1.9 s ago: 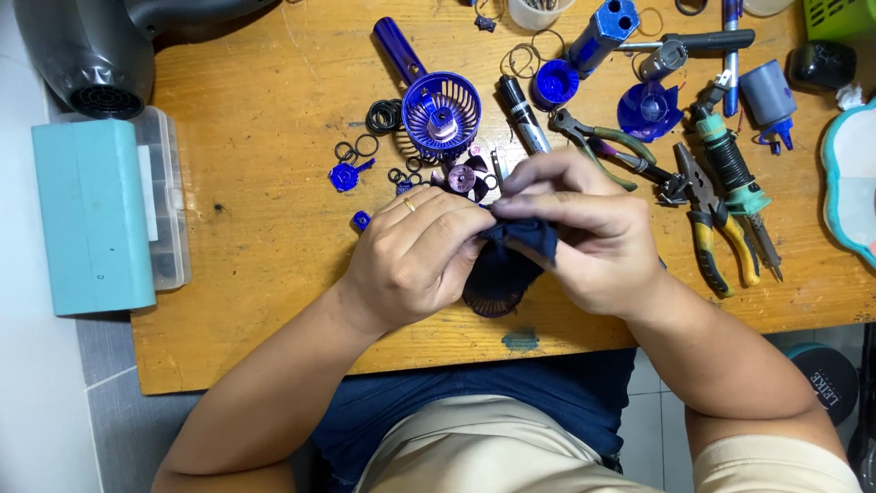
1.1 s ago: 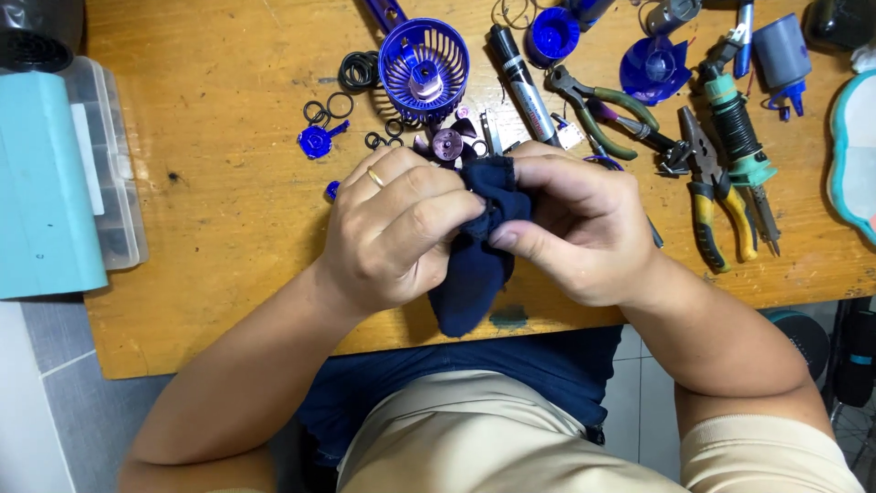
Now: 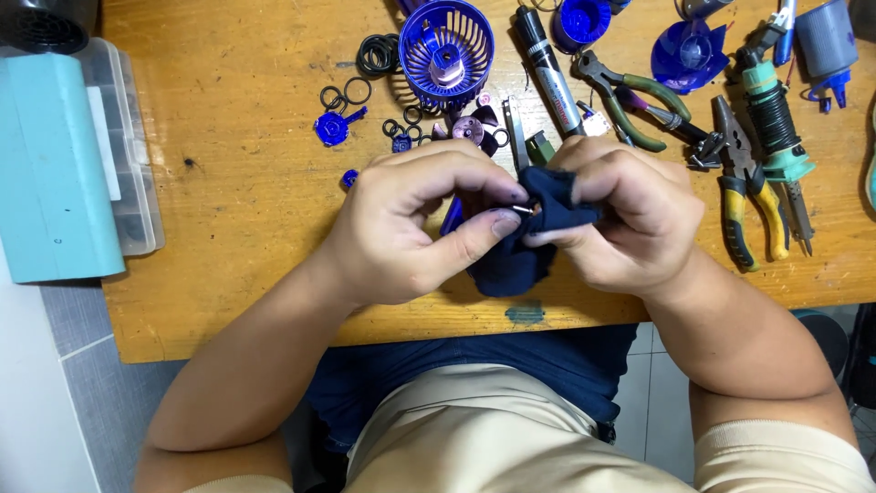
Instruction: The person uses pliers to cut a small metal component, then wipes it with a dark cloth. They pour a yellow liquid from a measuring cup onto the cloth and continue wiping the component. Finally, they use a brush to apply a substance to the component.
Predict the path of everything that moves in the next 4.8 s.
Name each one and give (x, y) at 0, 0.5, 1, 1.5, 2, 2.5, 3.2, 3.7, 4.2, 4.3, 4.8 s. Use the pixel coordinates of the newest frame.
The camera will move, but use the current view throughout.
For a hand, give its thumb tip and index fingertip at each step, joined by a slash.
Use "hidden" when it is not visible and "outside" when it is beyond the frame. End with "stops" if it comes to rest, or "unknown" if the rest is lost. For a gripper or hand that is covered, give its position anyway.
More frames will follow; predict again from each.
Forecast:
dark navy cloth: (527, 240) (529, 212) (697, 176) (758, 189) (818, 199) stops
small metal motor rotor: (528, 210) (512, 195) (471, 133) (497, 153) (470, 134) (487, 146) (504, 155) (474, 122) (488, 142) stops
makeup brush with purple bristles and black handle: (669, 122) (669, 122) (669, 122) (669, 122) (669, 122) (677, 118) (764, 98) (573, 159) (600, 166) (586, 189) (667, 153)
left hand: (512, 215)/(514, 198) (498, 198)/(496, 190) (441, 136)/(444, 137) (472, 155)/(469, 149) (451, 143)/(435, 150) (464, 151)/(448, 151) (482, 158)/(482, 154) (459, 133)/(456, 126) (473, 144)/(476, 136) (472, 142)/(477, 136) (470, 141)/(468, 139)
right hand: (533, 230)/(565, 205) (540, 216)/(548, 183) (744, 160)/(722, 104) (785, 218)/(747, 181) (639, 200)/(633, 181) (698, 129)/(702, 113) (751, 99)/(757, 75) (604, 176)/(602, 157) (655, 195)/(648, 169) (619, 202)/(610, 180) (737, 201)/(733, 168)

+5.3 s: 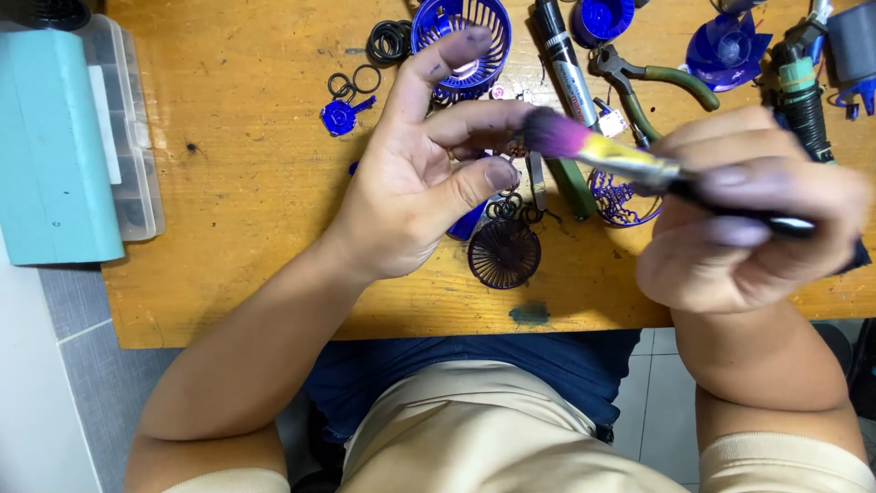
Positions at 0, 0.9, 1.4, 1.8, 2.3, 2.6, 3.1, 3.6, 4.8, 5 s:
makeup brush with purple bristles and black handle: (671, 178) (638, 189) (650, 216) (643, 210) (643, 213) (655, 214) (666, 222) (668, 197) (644, 225) (665, 193)
left hand: (508, 168)/(475, 49) (508, 172)/(466, 37) (506, 170)/(463, 32) (505, 170)/(464, 35) (504, 169)/(456, 28) (499, 171)/(450, 23) stops
right hand: (733, 228)/(720, 194) (676, 224)/(668, 178) (685, 215)/(661, 189) (664, 210)/(650, 186) (671, 217)/(654, 189) (666, 217)/(657, 187) (686, 216)/(664, 188) (692, 223)/(683, 172) (666, 219)/(650, 190) (687, 228)/(682, 173)

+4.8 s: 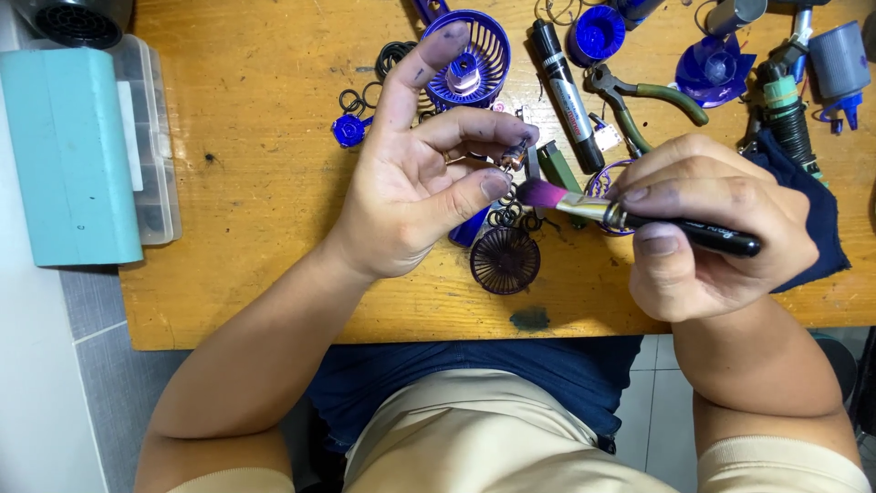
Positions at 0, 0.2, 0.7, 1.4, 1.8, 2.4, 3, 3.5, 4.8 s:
small metal motor rotor: (513, 157) (512, 160) (514, 164) (513, 158) (522, 163) (519, 169) (519, 173) (522, 175) (512, 161)
makeup brush with purple bristles and black handle: (632, 219) (650, 190) (633, 191) (657, 215) (658, 198) (642, 201) (668, 183) (689, 145) (643, 210)
left hand: (502, 184)/(453, 42) (503, 187)/(453, 41) (505, 189)/(453, 39) (503, 185)/(447, 32) (509, 202)/(455, 57) (516, 207)/(450, 71) (517, 208)/(453, 76) (520, 213)/(454, 81) (510, 190)/(468, 84)
right hand: (656, 220)/(642, 194) (675, 227)/(670, 178) (660, 227)/(659, 179) (697, 217)/(665, 193) (648, 210)/(657, 175) (624, 199)/(611, 175) (653, 179)/(633, 161) (642, 163)/(637, 149) (645, 215)/(624, 194)

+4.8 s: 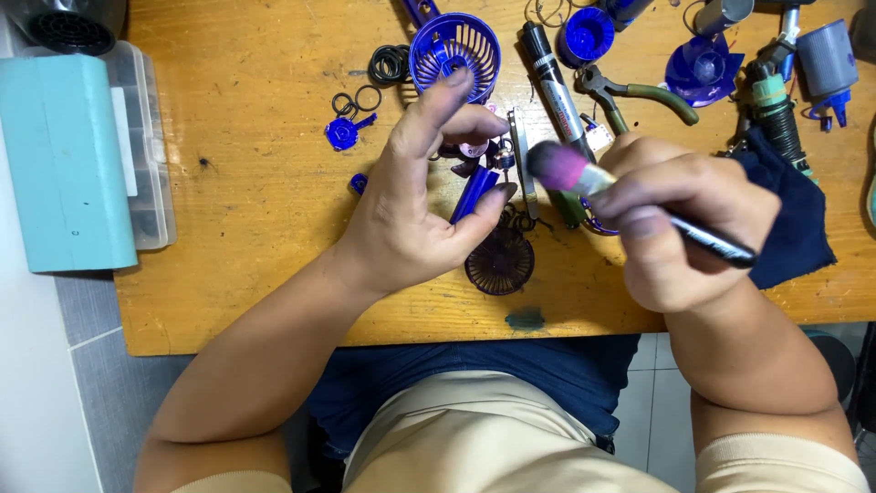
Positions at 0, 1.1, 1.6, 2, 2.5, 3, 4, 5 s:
small metal motor rotor: (505, 159) (509, 167) (509, 168) (509, 170) (513, 173) (513, 176) (515, 173) (509, 170)
makeup brush with purple bristles and black handle: (635, 205) (649, 182) (650, 200) (646, 177) (641, 181) (630, 157) (655, 144) (647, 180)
left hand: (504, 189)/(459, 83) (513, 193)/(480, 110) (514, 193)/(480, 109) (515, 193)/(482, 114) (521, 197)/(487, 117) (521, 200)/(486, 122) (520, 198)/(482, 115) (513, 191)/(479, 109)
right hand: (636, 210)/(616, 191) (620, 188)/(624, 154) (610, 196)/(623, 165) (604, 174)/(613, 146) (601, 180)/(608, 149) (601, 155)/(605, 130) (646, 148)/(623, 117) (628, 175)/(617, 150)

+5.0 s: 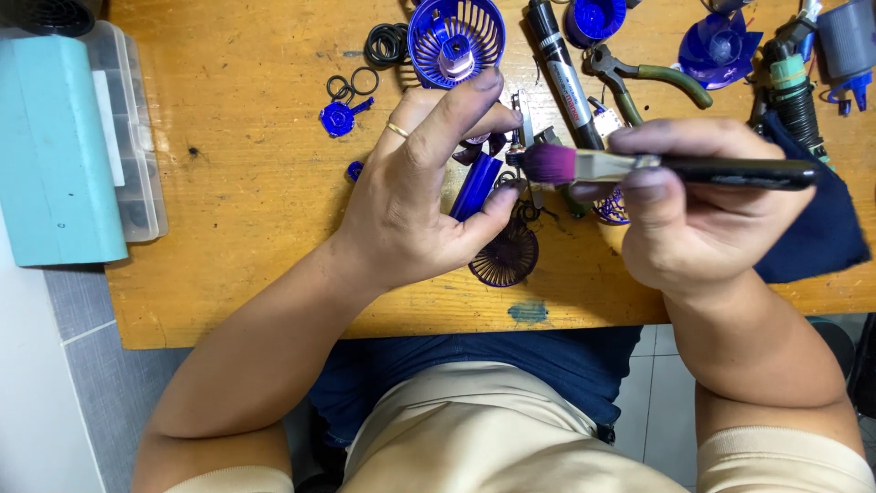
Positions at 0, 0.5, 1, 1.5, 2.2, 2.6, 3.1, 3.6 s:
makeup brush with purple bristles and black handle: (662, 168) (649, 157) (646, 144) (662, 146) (648, 155) (653, 168) stops
right hand: (643, 163)/(630, 135) (620, 148)/(617, 128) (614, 130)/(614, 121) (634, 136)/(626, 122) (613, 143)/(611, 124) (631, 161)/(618, 134) stops

